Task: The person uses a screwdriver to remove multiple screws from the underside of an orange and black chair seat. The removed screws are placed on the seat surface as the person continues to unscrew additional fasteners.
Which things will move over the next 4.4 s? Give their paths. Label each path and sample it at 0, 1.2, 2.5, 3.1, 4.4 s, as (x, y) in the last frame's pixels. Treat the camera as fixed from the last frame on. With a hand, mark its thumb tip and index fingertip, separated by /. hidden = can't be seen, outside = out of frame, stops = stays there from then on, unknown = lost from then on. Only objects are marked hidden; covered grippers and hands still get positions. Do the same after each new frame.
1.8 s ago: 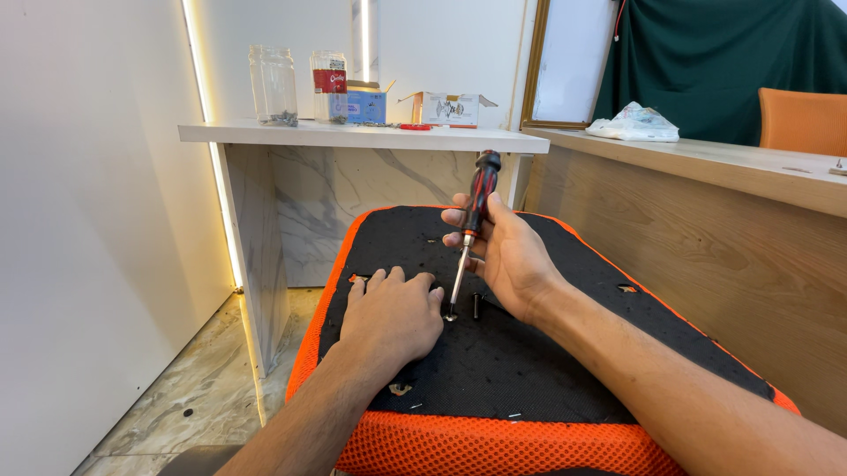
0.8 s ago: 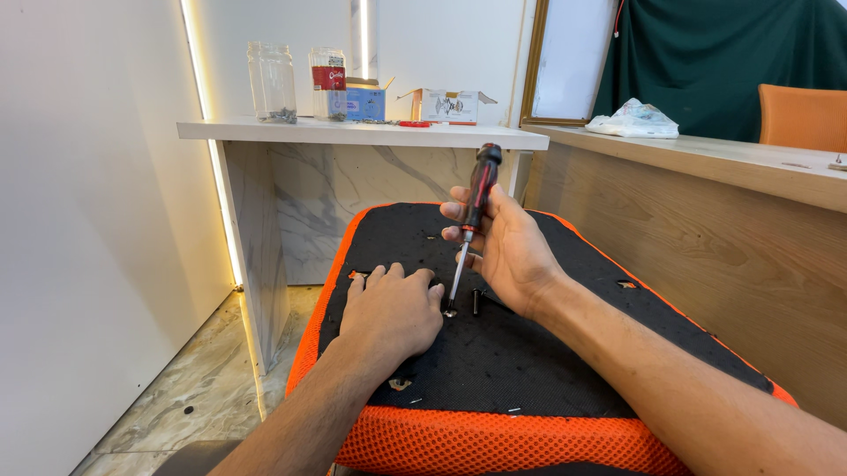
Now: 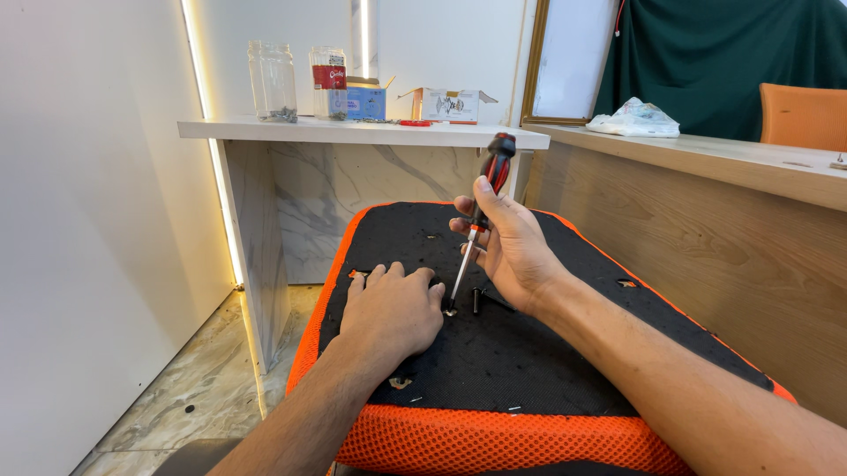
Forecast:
left hand: (439, 289)/(426, 286) (443, 291)/(423, 289) (447, 293)/(426, 288) (445, 291)/(426, 281) (417, 297)/(416, 281)
right hand: (487, 181)/(469, 196) (510, 180)/(463, 197) (475, 185)/(463, 202) (502, 180)/(463, 197) (481, 181)/(460, 184)

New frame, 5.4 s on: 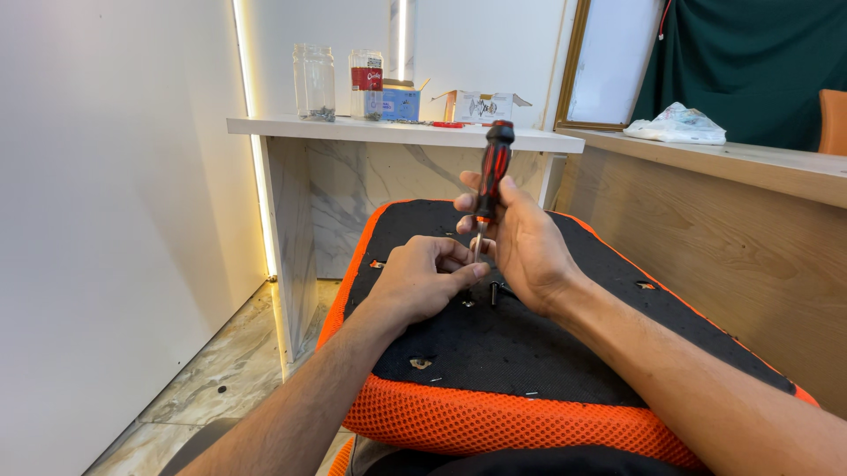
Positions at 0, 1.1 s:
left hand: (484, 271)/(472, 271) (466, 312)/(472, 291)
right hand: (510, 181)/(468, 183) (493, 186)/(473, 195)

